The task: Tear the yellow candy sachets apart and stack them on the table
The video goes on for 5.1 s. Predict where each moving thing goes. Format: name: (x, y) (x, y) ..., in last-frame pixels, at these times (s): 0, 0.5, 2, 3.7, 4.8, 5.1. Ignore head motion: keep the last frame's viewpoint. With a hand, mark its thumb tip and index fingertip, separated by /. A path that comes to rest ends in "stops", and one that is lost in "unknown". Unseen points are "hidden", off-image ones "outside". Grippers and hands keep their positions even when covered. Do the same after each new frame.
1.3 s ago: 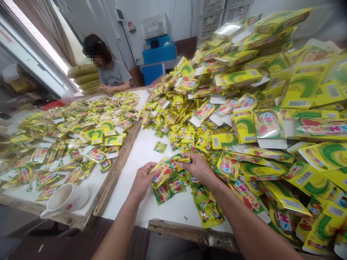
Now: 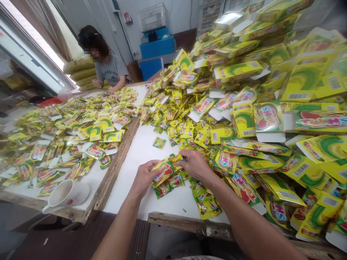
small stack of yellow candy sachets: hidden hidden (183, 145) (176, 157) (178, 157) (179, 157)
yellow watermelon candy box: (227, 161) (227, 161) (227, 161) (227, 161) (206, 140) (158, 148)
left hand: (164, 168)/(164, 163) (166, 168)/(166, 161) (182, 141)/(173, 147) (169, 154)/(168, 153) (205, 154)/(198, 133) (159, 157)/(155, 141)
right hand: (175, 160)/(184, 165) (173, 160)/(176, 159) (187, 146)/(184, 145) (174, 153)/(174, 153) unknown

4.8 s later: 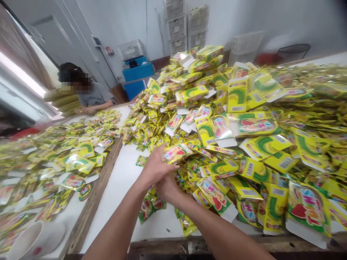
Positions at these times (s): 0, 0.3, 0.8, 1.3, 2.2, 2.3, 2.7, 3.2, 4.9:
yellow watermelon candy box: (176, 153) (136, 167) (139, 186) (138, 187) (135, 188) (136, 189) (135, 187) (138, 190) hidden
left hand: (177, 167)/(170, 147) (138, 176)/(133, 161) (141, 191)/(138, 178) (136, 183)/(136, 177) (132, 184)/(130, 179) (133, 185)/(131, 180) (131, 184)/(130, 180) (136, 185)/(135, 180) unknown

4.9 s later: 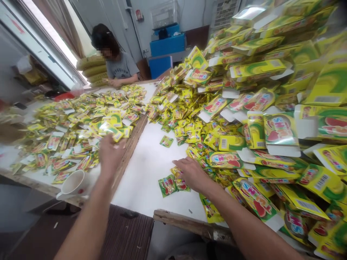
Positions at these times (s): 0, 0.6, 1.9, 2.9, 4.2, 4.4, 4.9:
green candy sachet: (168, 186) (159, 171) hidden hidden hidden hidden hidden
small stack of yellow candy sachets: (178, 173) (180, 168) (174, 166) hidden (188, 157) (186, 156) (182, 157)
yellow watermelon candy box: hidden hidden hidden (215, 144) (171, 168) stops
right hand: (179, 177)/(173, 166) (182, 168)/(181, 164) (176, 163)/(178, 163) unknown

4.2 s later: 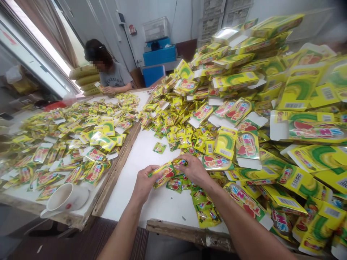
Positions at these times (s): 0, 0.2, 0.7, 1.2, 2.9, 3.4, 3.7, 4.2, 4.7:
yellow watermelon candy box: hidden hidden hidden hidden hidden hidden hidden (156, 131) (143, 165)
right hand: (176, 165)/(174, 161) (175, 164)/(173, 159) (175, 166)/(174, 158) (171, 170)/(169, 158) unknown

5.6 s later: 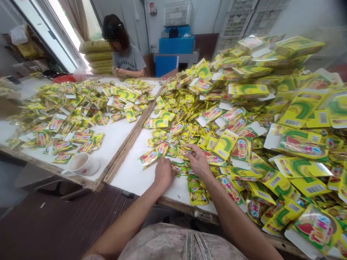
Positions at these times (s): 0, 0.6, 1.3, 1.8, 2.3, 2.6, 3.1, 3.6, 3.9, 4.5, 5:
yellow watermelon candy box: (150, 157) (150, 157) (150, 157) (153, 163) (160, 172) (159, 169) (163, 171) (163, 168) (162, 169) (165, 171) (165, 170)
small stack of yellow candy sachets: (181, 165) (175, 161) (177, 161) (185, 156) (184, 158) (182, 159) (185, 157) (188, 155) (184, 158) (178, 160) (176, 159)
left hand: (175, 168)/(171, 166) (175, 160)/(171, 158) (170, 157)/(169, 160) (151, 153)/(146, 155) (160, 177)/(158, 164) (160, 166)/(155, 167) (163, 168)/(161, 165) (162, 165)/(160, 162) (161, 164)/(159, 162) (165, 165)/(162, 163) (165, 165)/(163, 163)
right hand: (186, 152)/(183, 148) (178, 160)/(180, 156) (173, 162)/(179, 156) (181, 157)/(186, 154) (181, 158)/(186, 154) (180, 160)/(184, 156) (179, 159)/(185, 155) (184, 156)/(190, 152) (180, 160)/(185, 156) (178, 161)/(177, 156) (178, 160)/(177, 154)

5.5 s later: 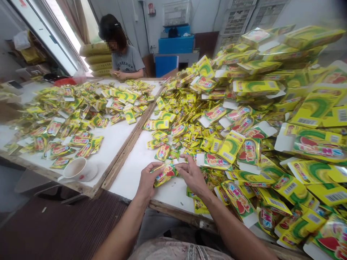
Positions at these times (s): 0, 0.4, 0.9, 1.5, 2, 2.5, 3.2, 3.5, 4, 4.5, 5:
yellow watermelon candy box: (165, 174) (154, 167) hidden hidden hidden hidden hidden hidden hidden hidden hidden
yellow watermelon candy box: (163, 152) (163, 152) (162, 149) (157, 168) (146, 170) stops
small stack of yellow candy sachets: hidden hidden hidden (176, 160) (171, 170) (161, 166) (158, 163) (161, 162) (167, 163) (169, 165) (167, 167)
left hand: (166, 167)/(163, 164) (154, 163)/(150, 157) (166, 151)/(159, 147) (156, 169)/(155, 166) (174, 169)/(168, 170) (165, 165)/(164, 162) (163, 164)/(161, 158) (166, 163)/(161, 161) (169, 164)/(164, 163) (171, 164)/(170, 162) (169, 161)/(171, 160)
right hand: (175, 168)/(176, 159) (178, 166)/(176, 159) (193, 145)/(189, 145) (179, 157)/(176, 153) (173, 164)/(174, 163) (182, 148)/(176, 145) (163, 164)/(166, 162) (166, 162)/(170, 167) (168, 161)/(169, 162) (172, 157)/(172, 159) (169, 160)/(167, 161)

